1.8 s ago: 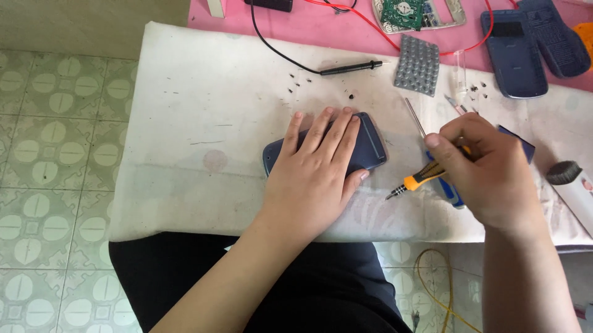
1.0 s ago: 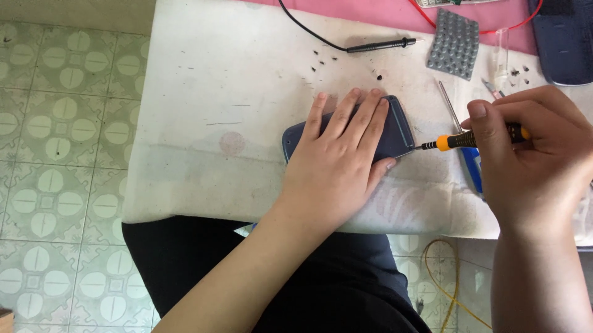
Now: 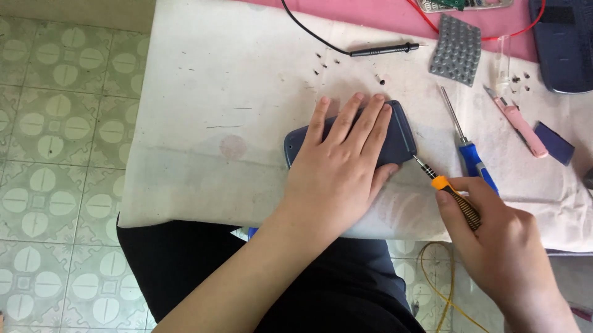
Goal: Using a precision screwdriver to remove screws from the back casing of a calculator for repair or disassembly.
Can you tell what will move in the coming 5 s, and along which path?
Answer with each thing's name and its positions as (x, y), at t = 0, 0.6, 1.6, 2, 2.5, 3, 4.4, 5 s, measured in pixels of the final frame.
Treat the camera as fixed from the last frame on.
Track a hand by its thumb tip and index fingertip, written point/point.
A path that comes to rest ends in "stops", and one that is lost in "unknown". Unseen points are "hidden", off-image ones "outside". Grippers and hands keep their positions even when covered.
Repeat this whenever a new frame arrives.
orange and black precision screwdriver: (450, 193) (450, 192) (461, 184) (445, 140) (430, 129) (439, 123) (525, 148) (529, 165)
dark blue calculator back casing: (351, 141) (351, 141) (351, 141) (351, 141) (351, 141) (351, 141) (364, 140) (381, 132)
left hand: (397, 163)/(389, 107) (400, 166)/(391, 105) (287, 78)/(304, 119) (381, 177)/(388, 135) (377, 173)/(386, 134) (378, 173)/(386, 133) (363, 177)/(358, 105) (373, 170)/(358, 112)
right hand: (443, 203)/(446, 190) (443, 197)/(446, 192) (456, 189)/(457, 168) (440, 137)/(440, 120) (424, 124)/(422, 110) (431, 121)/(425, 110) (526, 151)/(520, 133) (535, 168)/(526, 150)

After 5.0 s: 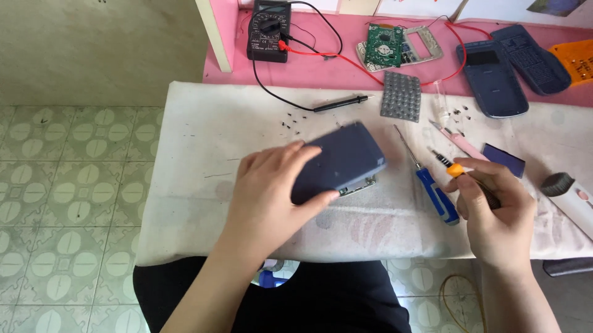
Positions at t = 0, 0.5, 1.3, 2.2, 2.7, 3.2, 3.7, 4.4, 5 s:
orange and black precision screwdriver: (466, 178) (360, 240) hidden (371, 139) (394, 155) (357, 257) (311, 270) (288, 285) (279, 286)
dark blue calculator back casing: (332, 164) (283, 149) (350, 207) (340, 214) (274, 193) (252, 171) (203, 166) (197, 168) (213, 175)
left hand: (332, 193)/(314, 151) (244, 151)/(310, 143) (309, 218)/(305, 170) (309, 235)/(300, 200) (236, 207)/(237, 179) (195, 192)/(266, 146) (159, 219)/(186, 149) (154, 222)/(181, 154) (166, 215)/(229, 160)
right hand: (470, 180)/(461, 166) (356, 234)/(338, 209) (367, 225)/(360, 190) (354, 189)/(348, 163) (392, 177)/(381, 139) (351, 278)/(337, 231) (312, 289)/(297, 240) (293, 305)/(275, 264) (277, 293)/(257, 261)

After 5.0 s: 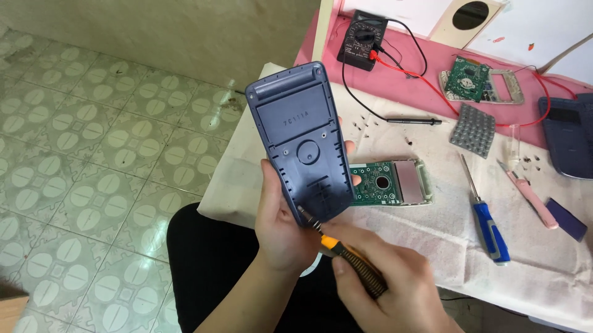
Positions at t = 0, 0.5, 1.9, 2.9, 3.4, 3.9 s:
orange and black precision screwdriver: (344, 253) (360, 217) (384, 219) (395, 203) (406, 192) (363, 244)
dark blue calculator back casing: (303, 143) (324, 154) (368, 158) (351, 163) (317, 170) (300, 147)
left hand: (264, 162)/(324, 133) (290, 173)/(330, 140) (333, 191)/(362, 153) (318, 189)/(351, 153) (279, 167)/(328, 158) (257, 156)/(309, 132)
right hand: (339, 259)/(328, 226) (356, 221)/(344, 189) (395, 216)/(379, 214) (394, 198)/(390, 198) (392, 197)/(392, 179) (355, 242)/(345, 232)

